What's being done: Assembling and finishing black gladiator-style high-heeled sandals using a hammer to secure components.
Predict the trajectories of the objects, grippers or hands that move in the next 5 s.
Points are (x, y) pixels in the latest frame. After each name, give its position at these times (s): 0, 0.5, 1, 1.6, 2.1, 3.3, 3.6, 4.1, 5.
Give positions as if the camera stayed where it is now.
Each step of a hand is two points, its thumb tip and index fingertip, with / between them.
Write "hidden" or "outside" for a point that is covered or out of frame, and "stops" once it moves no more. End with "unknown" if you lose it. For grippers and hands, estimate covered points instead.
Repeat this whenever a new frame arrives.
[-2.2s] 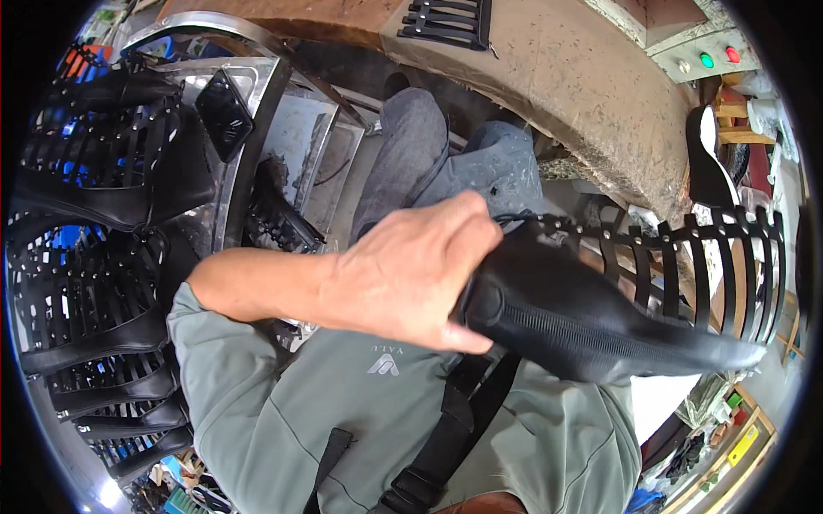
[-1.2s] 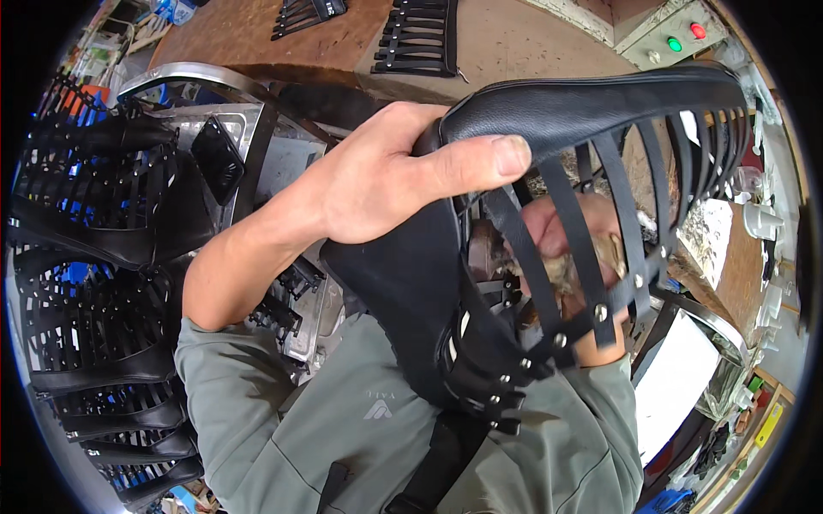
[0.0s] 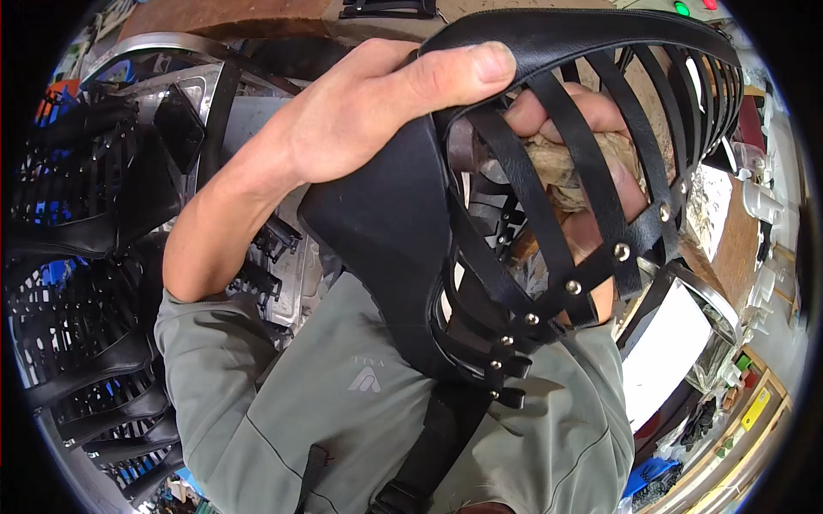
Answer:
black gladiator wedge sandal: (502, 193) (460, 182) (464, 167) (460, 188) (494, 183) (475, 184) (425, 93) (552, 78) (489, 117)
wooden-handled hammer with wrapped head: (547, 186) (550, 326) (558, 257) (555, 309) (551, 293) (551, 301) (581, 123) (597, 100) (615, 74)
left hand: (506, 68)/(504, 106) (503, 113)/(477, 56) (375, 195)/(396, 147) (392, 201)/(406, 168) (425, 274)/(421, 176) (398, 203)/(405, 174) (317, 120)/(383, 114) (283, 106)/(368, 74) (245, 74)/(314, 17)
right hand: (602, 183)/(532, 136) (499, 315)/(493, 285) (525, 293)/(488, 250) (520, 351)/(492, 318) (554, 335)/(505, 300) (495, 315)/(495, 293) (536, 111)/(536, 88) (569, 92)/(558, 42) (523, 182)/(519, 130)

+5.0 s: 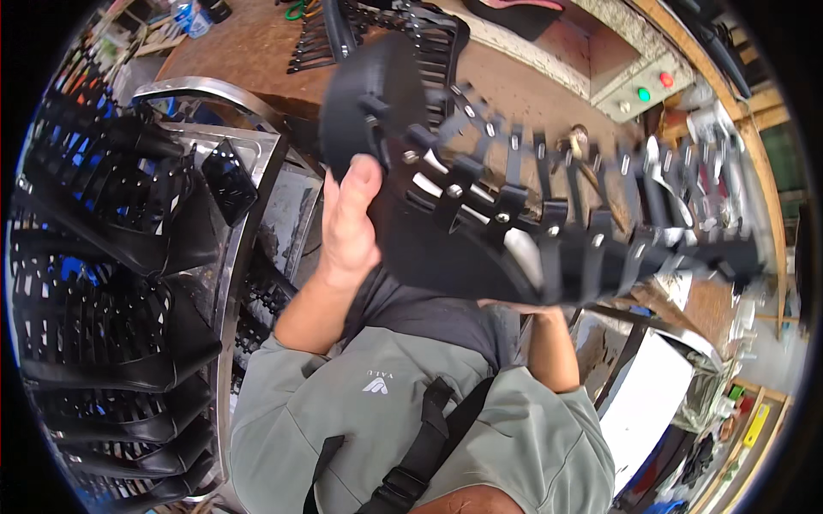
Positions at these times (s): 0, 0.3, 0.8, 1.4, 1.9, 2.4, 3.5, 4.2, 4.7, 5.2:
black gladiator wedge sandal: (495, 212) (476, 286) (479, 290) (483, 301) (479, 303) (500, 282) hidden hidden hidden hidden
black studded strappy sandal upper: (328, 35) (328, 35) (328, 35) (328, 35) (328, 35) (328, 35) (328, 35) (328, 35) outside (603, 68)
left hand: (355, 166)/(394, 132) (469, 227)/(462, 163) (475, 253)/(465, 182) (481, 257)/(491, 193) (490, 257)/(481, 202) (465, 269)/(455, 179) unknown
right hand: (515, 258)/(512, 219) (559, 204)/(577, 186) (446, 311)/(462, 302) (494, 277)/(512, 177) (482, 279)/(502, 196) (491, 228)/(501, 147) unknown

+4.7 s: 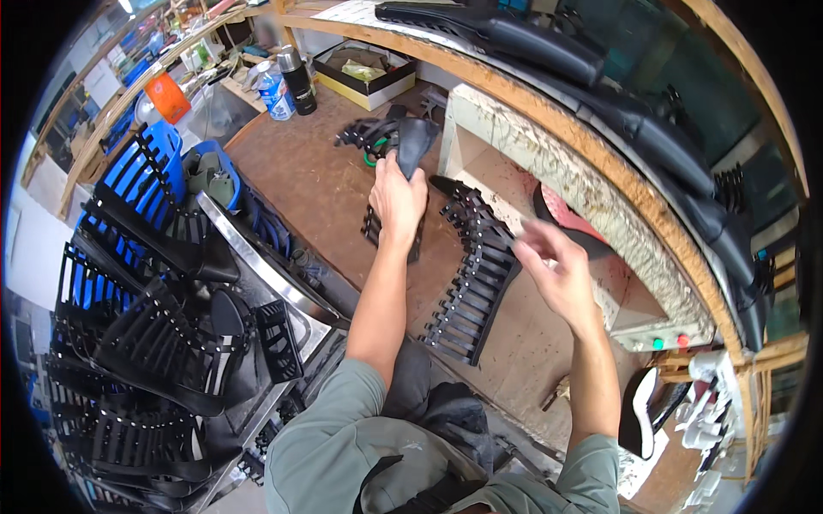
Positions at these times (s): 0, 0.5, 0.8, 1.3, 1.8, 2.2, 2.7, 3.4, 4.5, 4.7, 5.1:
black studded strappy sandal upper: (401, 167) (609, 372) (591, 390) (551, 327) (482, 265) stops
black studded strappy sandal upper: (473, 276) (480, 278) (484, 322) (470, 370) (446, 436) (432, 414) (446, 424) (477, 485) (512, 475) (515, 474) (521, 471)
black wedge sole: (568, 218) (568, 218) (568, 218) (568, 218) (568, 218) (568, 218) (578, 239) (526, 467) (551, 375) (548, 377) (533, 371)
left hand: (418, 174)/(395, 155) (485, 266)/(454, 230) (442, 258)/(430, 256) (434, 312)/(447, 309) (454, 432)/(473, 427) (436, 395)/(430, 399) (447, 411)/(444, 414) (495, 435)/(514, 421) (546, 375)/(561, 352) (529, 408)/(556, 354) (525, 422)/(554, 359)
right hand: (516, 250)/(527, 220) (651, 360)/(644, 344) (625, 380)/(613, 367) (576, 283)/(560, 276) (516, 242)/(530, 243) (606, 236)/(622, 242) (605, 240)/(615, 232) (504, 463)/(545, 450) (515, 435)/(517, 432) (511, 439)/(515, 433) (509, 443)/(514, 434)

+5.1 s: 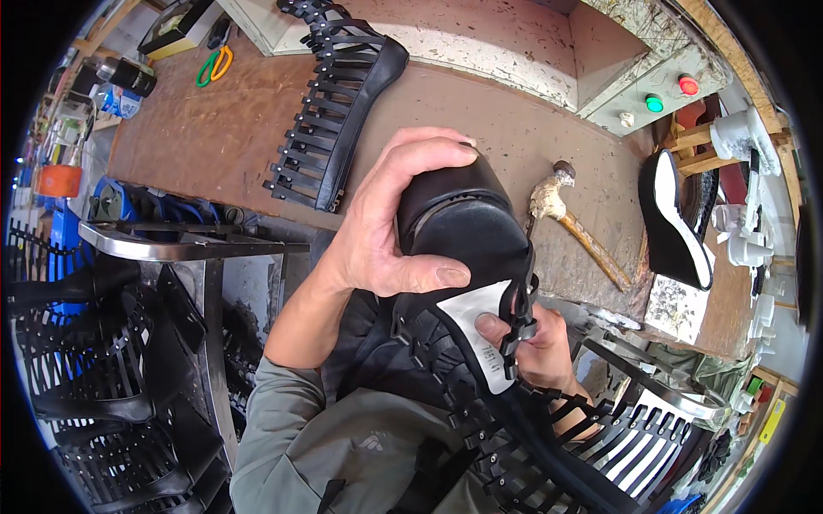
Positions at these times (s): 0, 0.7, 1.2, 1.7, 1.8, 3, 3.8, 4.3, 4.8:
black studded strappy sandal upper: (508, 379) (507, 381) (504, 384) (503, 379) (510, 382) (509, 393) (597, 309) (577, 358) outside
black wedge sole: (450, 195) (451, 203) (443, 213) (429, 211) (442, 204) (438, 213) (408, 199) (447, 324) (382, 422)
left hand: (459, 293)/(462, 152) (464, 267)/(467, 164) (466, 255)/(470, 170) (458, 252)/(455, 168) (470, 264)/(475, 163) (467, 261)/(448, 183) (411, 169)/(366, 132) (373, 358)/(381, 326) (389, 469)/(406, 397)
right hand: (482, 330)/(484, 314) (476, 326)/(483, 313) (477, 332)/(475, 314) (464, 332)/(468, 318) (470, 314)/(473, 322) (470, 326)/(473, 318) (585, 340)/(578, 303) (574, 300)/(558, 288) (417, 476)/(419, 461)

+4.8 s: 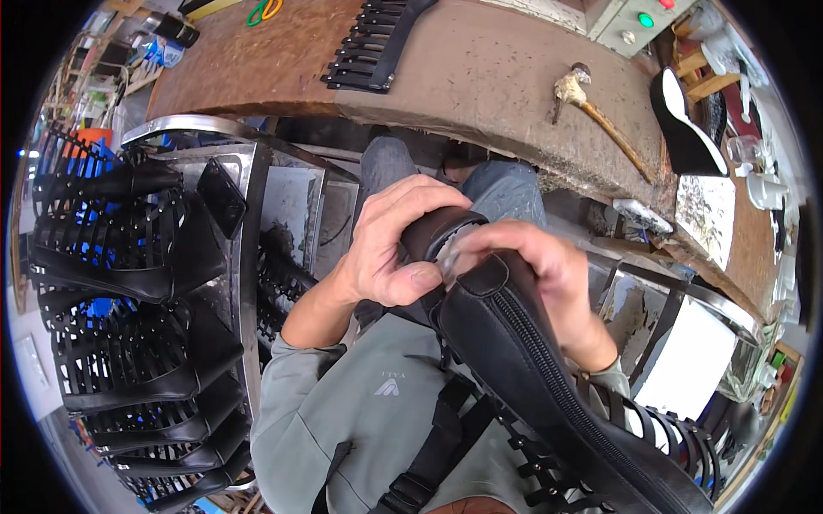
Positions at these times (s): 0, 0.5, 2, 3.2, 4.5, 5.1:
black studded strappy sandal upper: (540, 373) (559, 381) (580, 397) (556, 222) (417, 99) (292, 329)
black wedge sole: (431, 251) (435, 283) (476, 315) (445, 263) (461, 285) (469, 279)
left hand: (442, 279)/(460, 200) (442, 358)/(465, 230) (504, 362)/(491, 259) (492, 217)/(475, 162) (446, 165)/(477, 135) (336, 314)/(409, 238)
right hand: (474, 297)/(479, 246) (502, 290)/(503, 261) (514, 311)/(520, 266) (503, 251)/(501, 231) (536, 157)/(509, 155) (467, 311)/(500, 232)

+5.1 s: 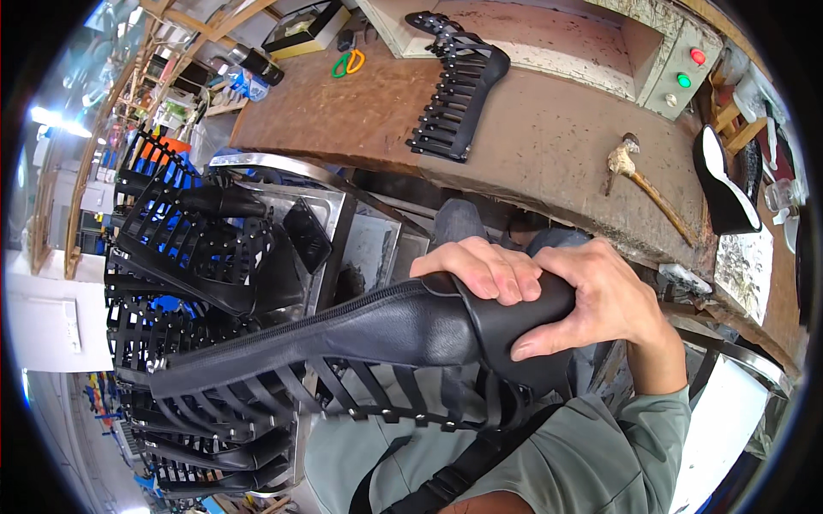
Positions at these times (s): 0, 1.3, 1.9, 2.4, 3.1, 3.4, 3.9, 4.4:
wooden-handled hammer with wrapped head: (640, 184) (640, 184) (640, 184) (640, 184) (640, 184) (640, 184) (640, 184) (630, 203)
black studded strappy sandal upper: (379, 353) (401, 306) (407, 306) (421, 378) (591, 398) (579, 402) (571, 372) (572, 332)
black wedge sole: (521, 328) (516, 258) (523, 259) (545, 340) (499, 329) (516, 309) (500, 271) (460, 286)
black wedge sole: (724, 184) (553, 38) hidden hidden (527, 39) stops
left hand: (420, 344)/(481, 294) (467, 203)/(484, 170) (472, 195)/(479, 147) (522, 276)/(553, 205) (553, 246)/(567, 235) (530, 354)/(522, 253) (485, 295)/(509, 223) (433, 262)/(456, 214)
right hand: (518, 354)/(549, 292) (588, 66)/(596, 35) (539, 169)/(518, 176) (551, 277)/(536, 237) (561, 287)/(563, 208) (555, 308)/(551, 235) (526, 271)/(524, 218) (615, 158)/(607, 147)

